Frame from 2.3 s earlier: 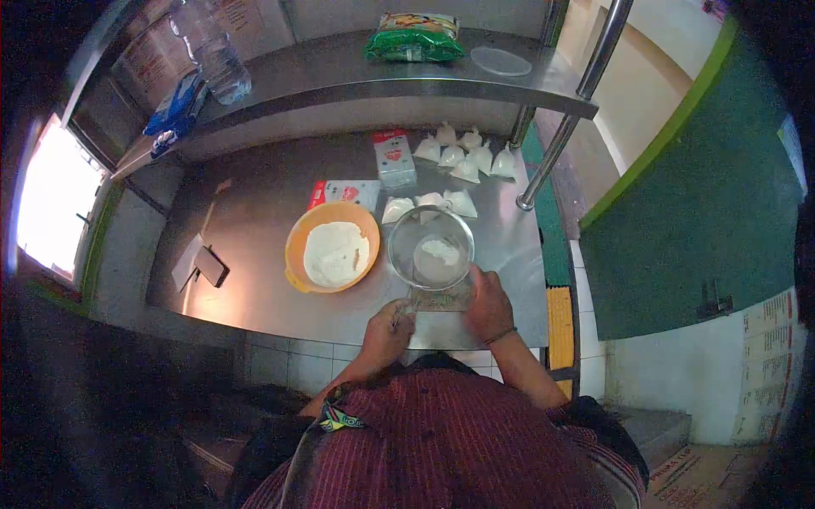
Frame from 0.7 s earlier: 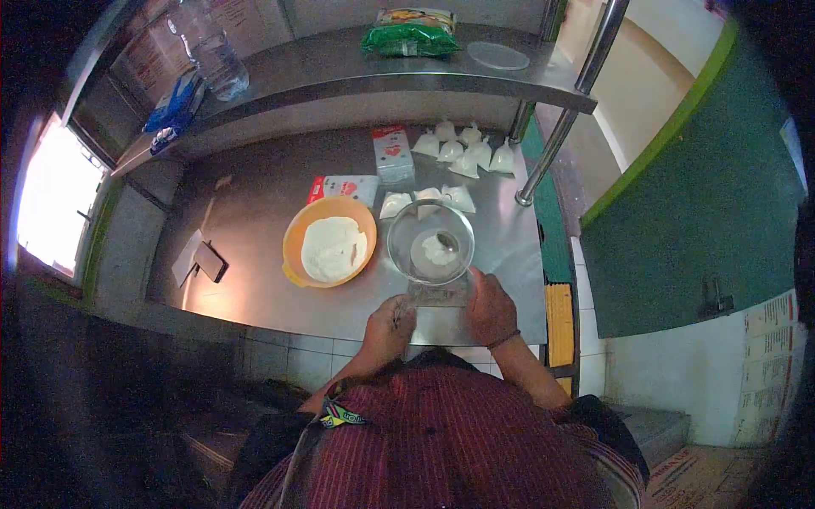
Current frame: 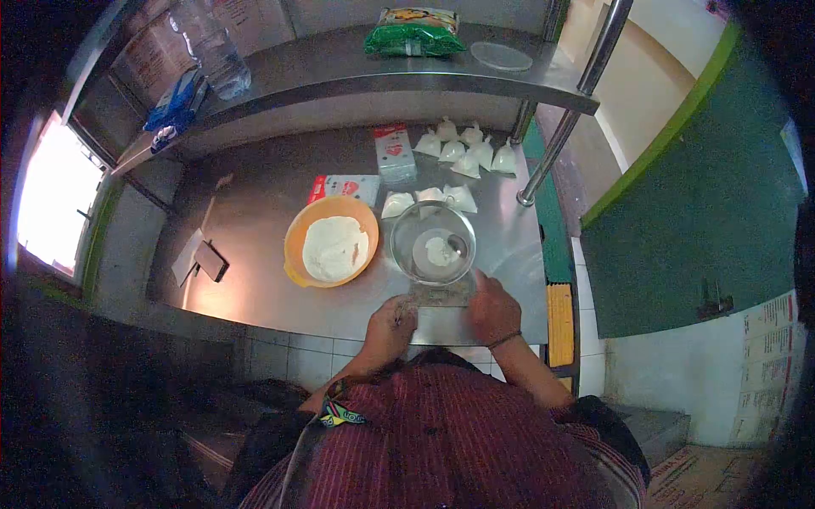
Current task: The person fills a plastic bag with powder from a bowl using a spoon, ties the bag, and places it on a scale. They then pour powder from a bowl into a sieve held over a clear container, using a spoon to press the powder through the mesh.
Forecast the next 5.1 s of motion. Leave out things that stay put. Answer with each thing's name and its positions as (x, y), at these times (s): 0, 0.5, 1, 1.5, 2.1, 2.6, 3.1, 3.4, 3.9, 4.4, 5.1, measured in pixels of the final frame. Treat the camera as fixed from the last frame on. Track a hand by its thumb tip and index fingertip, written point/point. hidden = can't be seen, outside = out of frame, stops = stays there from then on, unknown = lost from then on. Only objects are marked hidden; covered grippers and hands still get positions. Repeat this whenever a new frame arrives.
metal spoon: (462, 256) (446, 259) (437, 263) (448, 253) (459, 244) (453, 251) (443, 259) (446, 257) (458, 250) stops
right hand: (477, 292)/(479, 270) (470, 291)/(469, 269) (464, 296)/(461, 276) (470, 283)/(469, 266) (481, 275)/(479, 257) (477, 284)/(473, 263) (469, 297)/(466, 275) (470, 294)/(467, 271) (476, 289)/(475, 264) (472, 289)/(471, 263) (478, 273)/(474, 263)

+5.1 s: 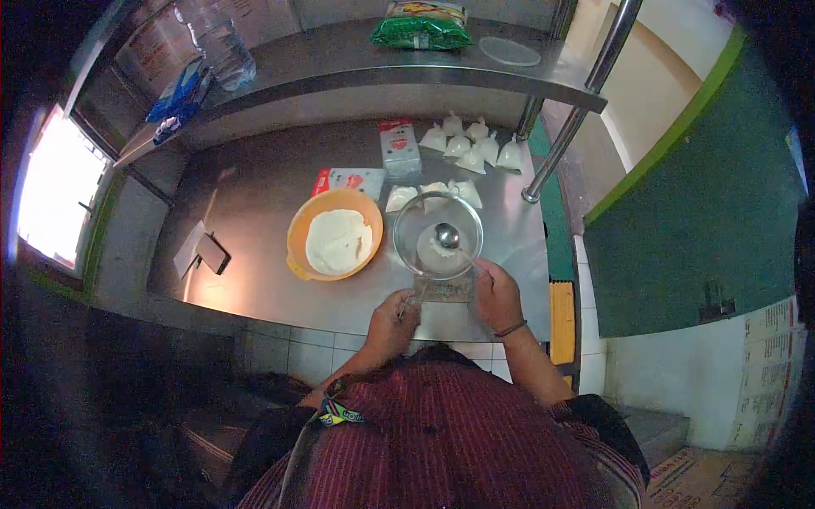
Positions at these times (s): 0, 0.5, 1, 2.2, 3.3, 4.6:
left hand: (418, 304)/(417, 292) (415, 302)/(415, 290) (416, 304)/(414, 294) (417, 301)/(416, 292) (398, 286)/(400, 275) (391, 287)/(395, 275)
right hand: (483, 269)/(479, 258) (477, 272)/(473, 261) (479, 271)/(474, 264) (482, 255)/(480, 253) (465, 263)/(467, 263) (465, 275)/(467, 260)

